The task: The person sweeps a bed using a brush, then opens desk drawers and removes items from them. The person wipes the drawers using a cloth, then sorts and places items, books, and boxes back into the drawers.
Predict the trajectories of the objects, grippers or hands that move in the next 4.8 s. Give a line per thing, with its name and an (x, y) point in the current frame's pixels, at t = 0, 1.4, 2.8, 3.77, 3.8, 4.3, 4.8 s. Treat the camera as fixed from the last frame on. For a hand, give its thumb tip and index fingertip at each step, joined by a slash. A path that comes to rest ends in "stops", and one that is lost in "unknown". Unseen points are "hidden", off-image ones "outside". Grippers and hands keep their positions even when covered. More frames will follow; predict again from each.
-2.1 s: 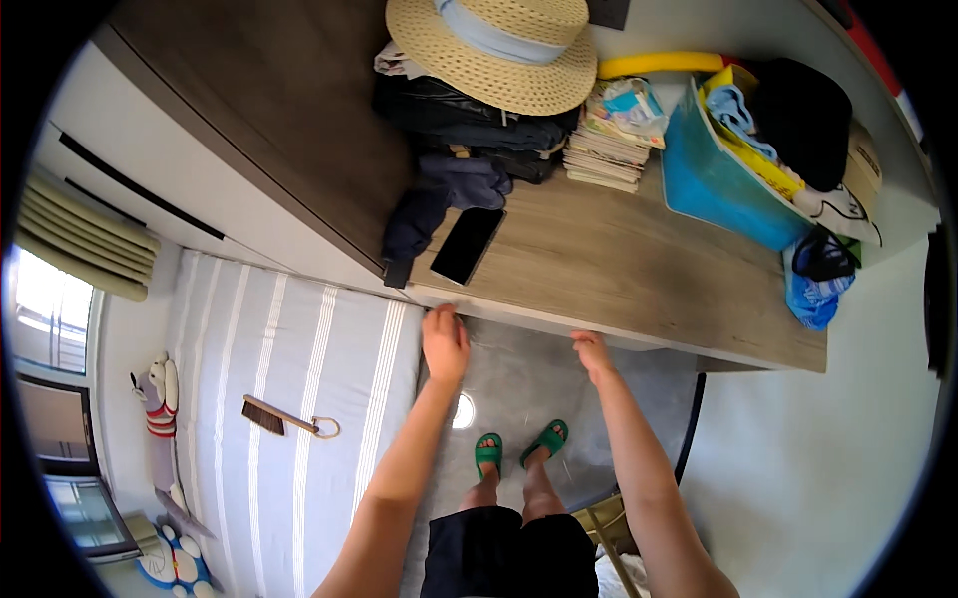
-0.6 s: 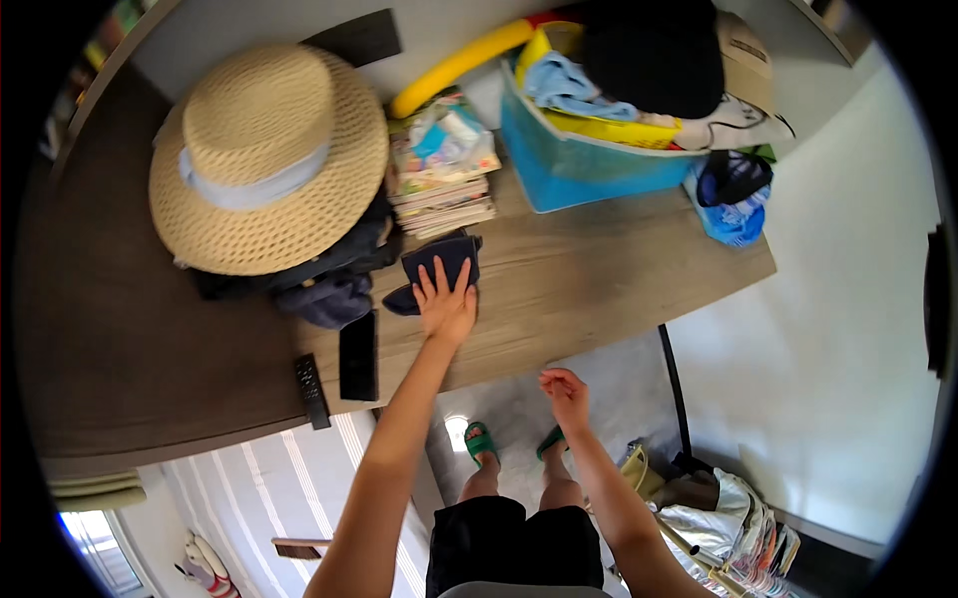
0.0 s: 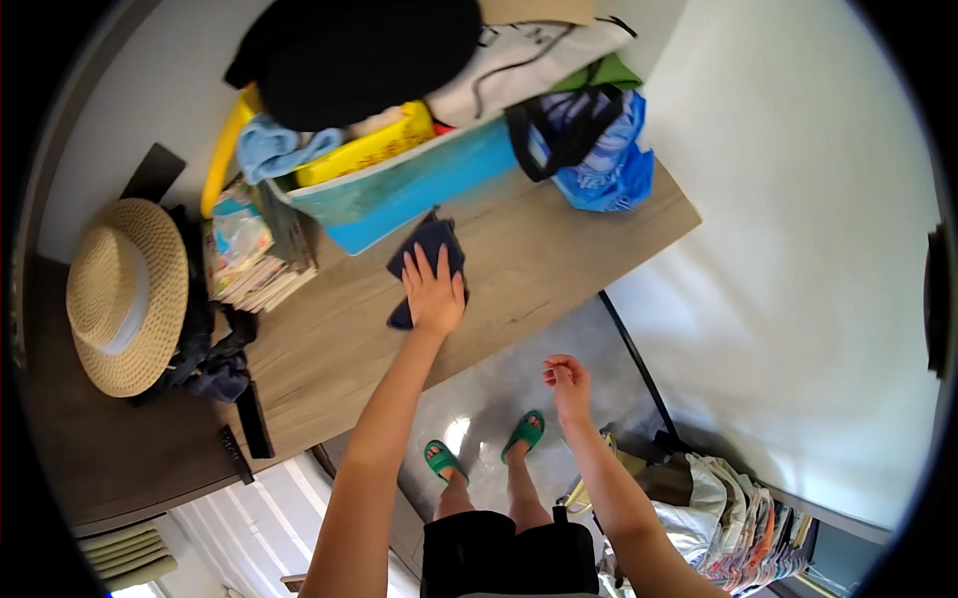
dark navy cloth: (428, 266) (575, 281) (514, 249) (342, 357) (339, 366) stops
wooden desk drawer: hidden (600, 348) (594, 370) (598, 391) stops
red certificate booklets: hidden hidden (514, 368) (514, 368) (514, 368) (511, 371) (582, 403)
stack of leaflets and papers: hidden hidden (538, 410) (538, 410) (538, 410) (538, 410) (513, 365)
left hand: (463, 276)/(450, 246) (585, 311)/(594, 280) (536, 280)/(536, 244) (382, 366)/(367, 342) (398, 373)/(387, 349) (530, 429)/(519, 403) (536, 395)/(496, 391)
right hand: (558, 365)/(551, 360) (661, 328)/(692, 325) (621, 400)/(626, 389) (609, 426)/(614, 412) (603, 423)/(608, 408) (522, 385)/(546, 375) (593, 405)/(593, 397)

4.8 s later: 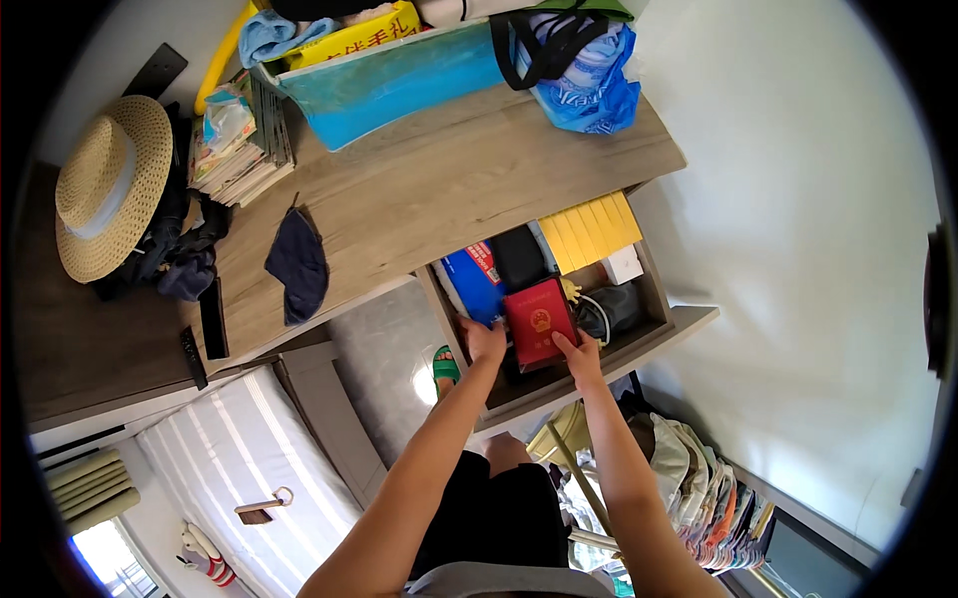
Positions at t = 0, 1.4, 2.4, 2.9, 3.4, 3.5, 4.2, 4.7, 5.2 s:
red certificate booklets: (540, 321) (480, 380) (336, 242) (355, 241) (328, 225) (372, 208) (487, 145) stops
stack of leaflets and papers: (476, 284) (520, 377) (393, 176) (407, 194) (401, 205) (407, 197) (374, 217) stops
yellow and pink desk lamp: (573, 296) (593, 322) (508, 219) (536, 157) stops
left hand: (497, 319)/(457, 311) (470, 372)/(462, 344) (346, 249)/(338, 232) (360, 249)/(343, 248) (325, 241)/(311, 231) (360, 221)/(354, 214) (488, 341)/(479, 336) (504, 328)/(493, 327) (445, 300)/(453, 302)
right hand: (554, 332)/(555, 326) (594, 341)/(594, 335) (482, 219)/(483, 227) (482, 187)/(507, 170) (530, 300)/(528, 290) (546, 312)/(544, 304) (535, 325)/(554, 303) (551, 321)/(565, 314) (547, 338)/(540, 321)

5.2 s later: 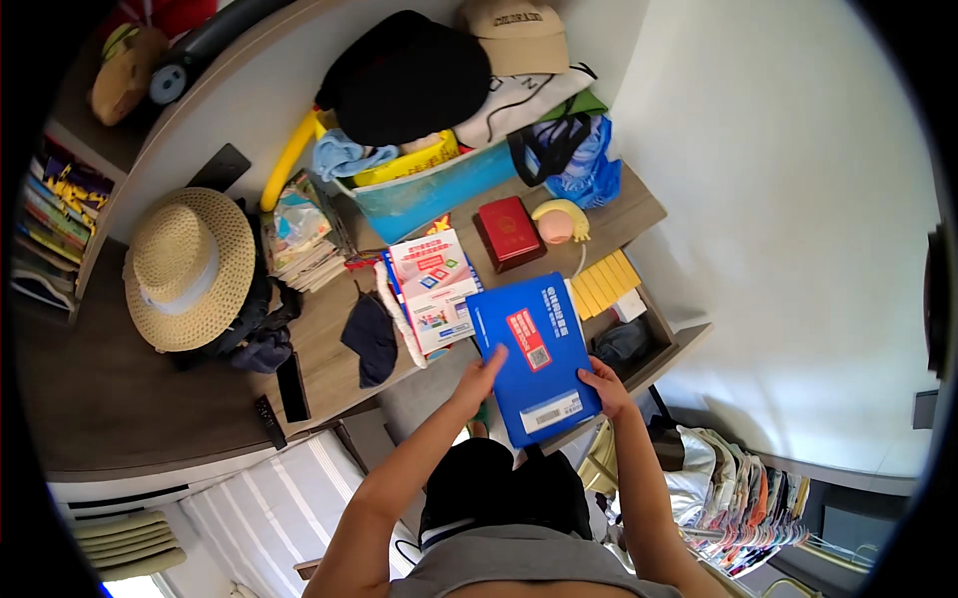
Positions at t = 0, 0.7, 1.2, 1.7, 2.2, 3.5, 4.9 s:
blue document envelope: (533, 357) (429, 288) (439, 297) stops
black oval case: (549, 322) (549, 322) (549, 322) (544, 332) (485, 312) (427, 265) (427, 265)
gray drawstring pouch: (621, 344) (621, 344) (621, 344) (613, 344) (574, 338) (474, 239) (474, 239)
black wallet: hidden hidden (560, 394) (560, 394) (560, 394) (567, 389) (425, 241)
small white box: (629, 306) (629, 306) (629, 306) (629, 306) (629, 306) (629, 306) (526, 222)
left hand: (498, 353)/(502, 354) (418, 325)/(399, 305) (528, 361)/(521, 349) (556, 352)/(521, 346) (493, 334)/(468, 322) (573, 400)/(564, 375) (417, 244)/(411, 239)
right hand: (576, 370)/(569, 359) (484, 309)/(486, 291) (575, 351)/(576, 346) (607, 357)/(601, 342) (592, 332)/(595, 331) (616, 337)/(635, 330) (522, 237)/(547, 223)

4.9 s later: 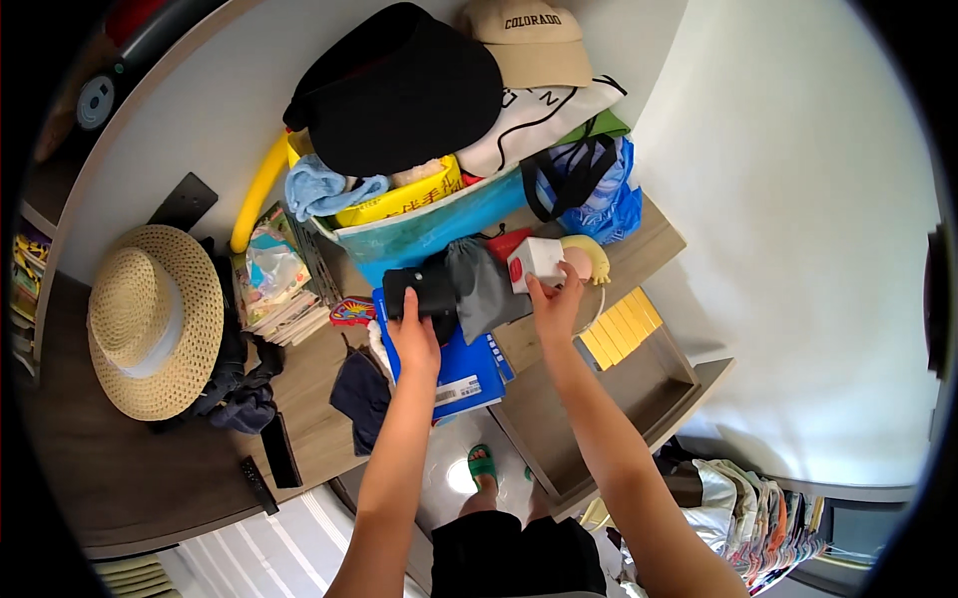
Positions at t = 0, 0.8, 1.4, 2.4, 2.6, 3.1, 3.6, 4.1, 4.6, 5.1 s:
small stack of white and gold boxes: (600, 347) (579, 344) (565, 353) (527, 429) (434, 422) (297, 400) (305, 438) stops
thick stack of white and gold boxes: (638, 314) (628, 305) (621, 317) (642, 384) (545, 372) (336, 359) (343, 387) stops
flat white and gold box: (612, 335) (612, 335) (612, 335) (612, 335) (612, 335) (612, 335) (612, 335) (605, 353) (453, 378) (281, 405)
flat white and gold box: (620, 329) (620, 329) (620, 329) (620, 329) (620, 329) (620, 329) (620, 329) (631, 351) (533, 364) (347, 331)
left hand: (410, 295)/(402, 287) (600, 359)/(572, 351) (585, 366)/(549, 362) (492, 465)/(481, 426) (423, 475)/(403, 436) (314, 436)/(311, 428) (457, 433)/(457, 420) (581, 408)/(570, 393) (450, 419)/(435, 409) (307, 437)/(315, 430)
right hand: (531, 281)/(560, 263) (629, 324)/(646, 307) (616, 351)/(624, 304) (677, 405)/(678, 387) (600, 397)/(592, 377) (378, 363)/(394, 344) (548, 392)/(557, 379) (603, 385)/(614, 380) (553, 389)/(545, 385) (399, 414)/(402, 403)

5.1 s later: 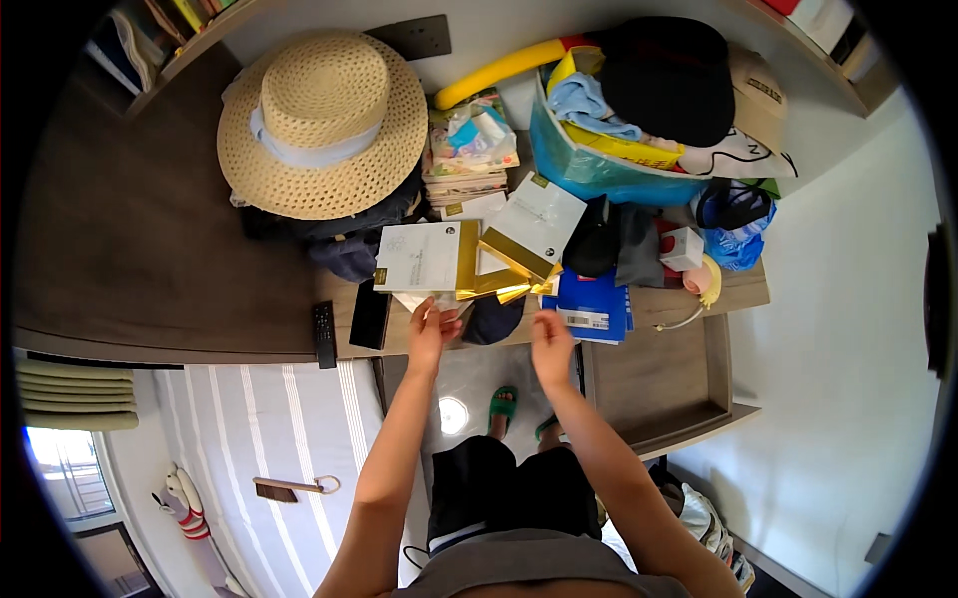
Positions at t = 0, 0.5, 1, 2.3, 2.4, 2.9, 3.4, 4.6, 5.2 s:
dark navy cloth: (493, 318) (511, 335) (624, 392) (619, 372) (624, 381) (603, 338) (656, 330) (725, 346) (721, 404)
left hand: (435, 303)/(439, 300) (489, 361)/(482, 331) (591, 374)/(588, 380) (608, 371)/(610, 355) (612, 373)/(612, 353) (608, 362)/(607, 337) (644, 356)/(654, 341) (703, 358)/(718, 353) (698, 426)/(714, 426)
right hand: (534, 319)/(538, 311) (524, 353)/(527, 342) (647, 387)/(654, 381) (673, 304)/(659, 313) (683, 330)/(670, 335) (690, 398)/(688, 400) (702, 398)/(702, 398) (715, 411)/(718, 408) (733, 419)/(731, 410)

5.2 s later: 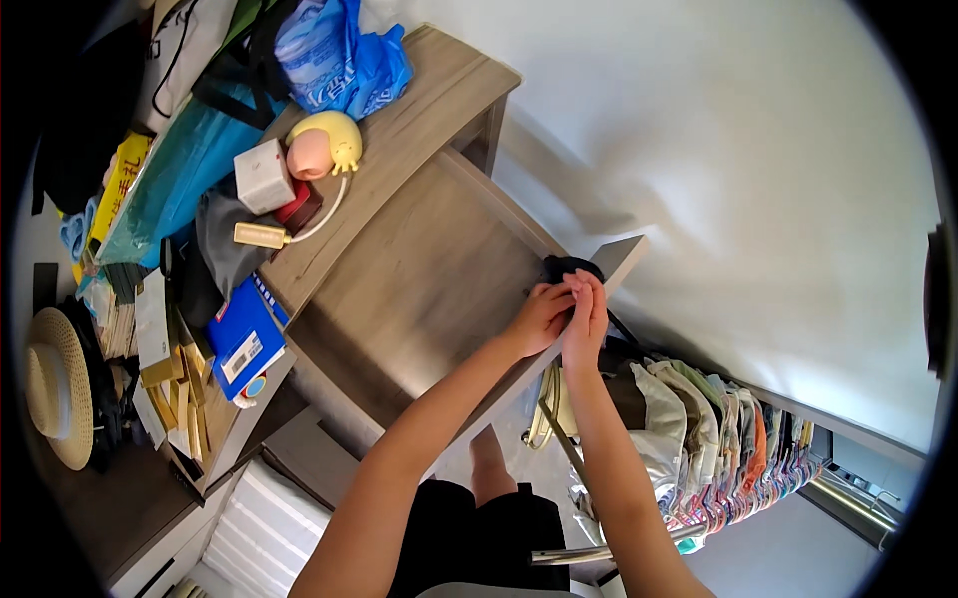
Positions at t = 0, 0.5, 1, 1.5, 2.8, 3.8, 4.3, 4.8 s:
dark navy cloth: (567, 274) (434, 433) (352, 368) (412, 427) (575, 313) (495, 261) (414, 333) (371, 379)
wooden desk drawer: (434, 292) (434, 292) (434, 292) (434, 292) (434, 292) (406, 264) (397, 265) (397, 265)
left hand: (561, 320)/(585, 306) (423, 453)/(447, 446) (357, 398)/(366, 378) (420, 451)/(431, 431) (557, 346)/(580, 332) (465, 262)/(482, 249) (435, 273)/(459, 271) (384, 311)/(415, 303)
right hand: (593, 289)/(584, 276) (498, 340)/(499, 330) (482, 355)/(483, 349) (490, 356)/(489, 349) (595, 349)/(588, 325) (508, 255)/(519, 241) (425, 329)/(450, 310) (369, 376)/(394, 353)

